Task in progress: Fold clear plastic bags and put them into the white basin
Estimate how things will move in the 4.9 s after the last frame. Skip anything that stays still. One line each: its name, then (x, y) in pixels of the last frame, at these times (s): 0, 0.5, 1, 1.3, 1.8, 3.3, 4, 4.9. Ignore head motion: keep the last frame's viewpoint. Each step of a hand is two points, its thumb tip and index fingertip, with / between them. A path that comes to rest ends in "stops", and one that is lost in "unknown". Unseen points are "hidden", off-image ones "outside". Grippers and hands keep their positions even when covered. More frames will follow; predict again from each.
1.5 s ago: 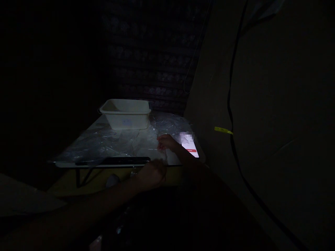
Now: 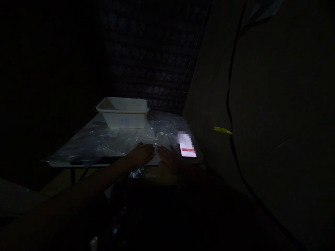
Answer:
clear plastic bag: (155, 156) (155, 157) (155, 157) (152, 157) (151, 155) (151, 148) stops
left hand: (155, 156)/(155, 152) (155, 157)/(154, 152) (152, 156)/(156, 151) (130, 167)/(144, 153) (134, 159)/(139, 154) (138, 151)/(138, 146) (135, 155)/(137, 147) (162, 159)/(161, 148)
right hand: (159, 165)/(156, 153) (162, 168)/(156, 160) (163, 174)/(158, 170) (164, 169)/(157, 163) (166, 164)/(161, 157) (164, 152)/(165, 145) (165, 152)/(166, 143) (155, 145)/(152, 140)

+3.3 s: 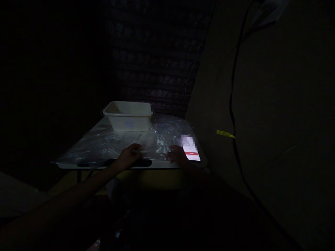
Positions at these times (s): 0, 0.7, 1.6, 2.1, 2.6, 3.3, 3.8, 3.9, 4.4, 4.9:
clear plastic bag: (155, 151) (156, 149) (157, 151) (159, 151) (158, 151) (155, 152) (159, 150) (160, 150) (156, 144) (151, 153)
left hand: (142, 154)/(141, 149) (139, 158)/(141, 150) (166, 162)/(165, 151) (161, 162)/(158, 152) (155, 153)/(153, 145) (156, 163)/(147, 147) (159, 170)/(166, 165) (157, 172)/(165, 167) (148, 136)/(148, 137) (147, 148)/(148, 148)
right hand: (168, 155)/(169, 148) (169, 155)/(169, 146) (159, 148)/(156, 143) (160, 152)/(162, 145) (163, 145)/(160, 139) (159, 153)/(161, 145) (167, 139)/(166, 133) (169, 139)/(167, 134) (175, 132)/(161, 138) (163, 145)/(159, 146)

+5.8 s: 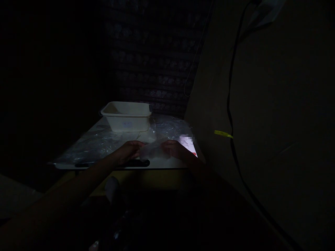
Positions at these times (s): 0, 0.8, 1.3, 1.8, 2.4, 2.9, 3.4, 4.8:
clear plastic bag: (152, 150) (156, 151) (154, 151) (154, 153) (151, 151) (152, 152) (154, 152) (151, 142)
left hand: (142, 149)/(144, 147) (143, 155)/(149, 146) (143, 156)/(146, 156) unknown
right hand: (164, 147)/(163, 144) (167, 146)/(163, 142) (159, 162)/(160, 144) (159, 161)/(160, 145) (143, 162)/(145, 150) (152, 162)/(156, 150) (166, 154)/(169, 150) (152, 142)/(155, 142)

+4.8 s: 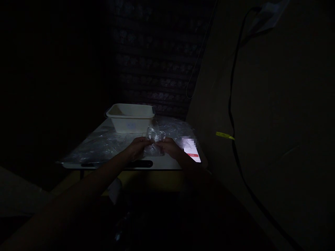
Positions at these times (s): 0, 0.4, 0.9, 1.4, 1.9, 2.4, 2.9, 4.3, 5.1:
clear plastic bag: (154, 143) (155, 145) (156, 150) (154, 151) (154, 151) (152, 148) (154, 147) (149, 129) (141, 129)
left hand: (154, 142)/(153, 141) (151, 143)/(152, 142) (148, 147)/(151, 146) (159, 169)/(156, 149) unknown
right hand: (156, 143)/(159, 143) (160, 144)/(162, 145) (165, 146)/(160, 143) (151, 157)/(152, 148) (151, 159)/(153, 150) (160, 147)/(159, 146) (158, 142)/(156, 143) (153, 127)/(152, 128) (144, 127)/(140, 127)

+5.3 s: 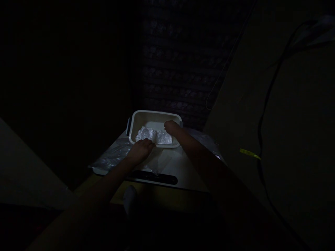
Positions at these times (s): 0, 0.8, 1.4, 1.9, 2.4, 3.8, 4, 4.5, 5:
clear plastic bag: hidden (193, 143) (187, 143) (190, 148) (182, 153) (184, 166) (182, 164) (183, 163) (177, 165)
left hand: (151, 148)/(153, 147) (155, 137)/(155, 125) (166, 149)/(170, 140) (183, 148)/(184, 146) (179, 145)/(174, 150) (173, 155)/(173, 157) (169, 151)/(167, 153) (175, 165)/(174, 168) (168, 156)/(167, 149)
right hand: (167, 130)/(163, 130) (184, 152)/(179, 150) (181, 146)/(179, 149) (193, 144)/(187, 146) (181, 154)/(180, 146) (194, 151)/(193, 152) (195, 151)/(194, 153) (192, 154)/(188, 151) (182, 178)/(179, 166)

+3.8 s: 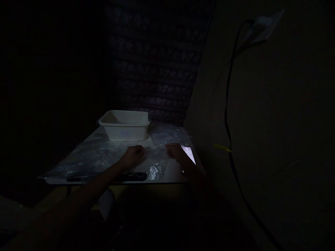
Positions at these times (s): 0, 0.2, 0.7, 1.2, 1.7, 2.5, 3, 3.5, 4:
left hand: (144, 152)/(144, 155) (140, 150)/(138, 151) (146, 163)/(145, 166) (142, 155)/(142, 147) (154, 172)/(154, 159) (154, 167)/(155, 160) (157, 163)/(155, 151) (152, 159)/(151, 149) (150, 163)/(150, 152)
right hand: (166, 146)/(165, 147) (168, 146)/(167, 148) (163, 149)/(160, 147) (154, 173)/(152, 162) (159, 163)/(156, 160) (162, 159)/(160, 159) (163, 159)/(158, 156) (163, 160)/(158, 155) (159, 159)/(158, 153)

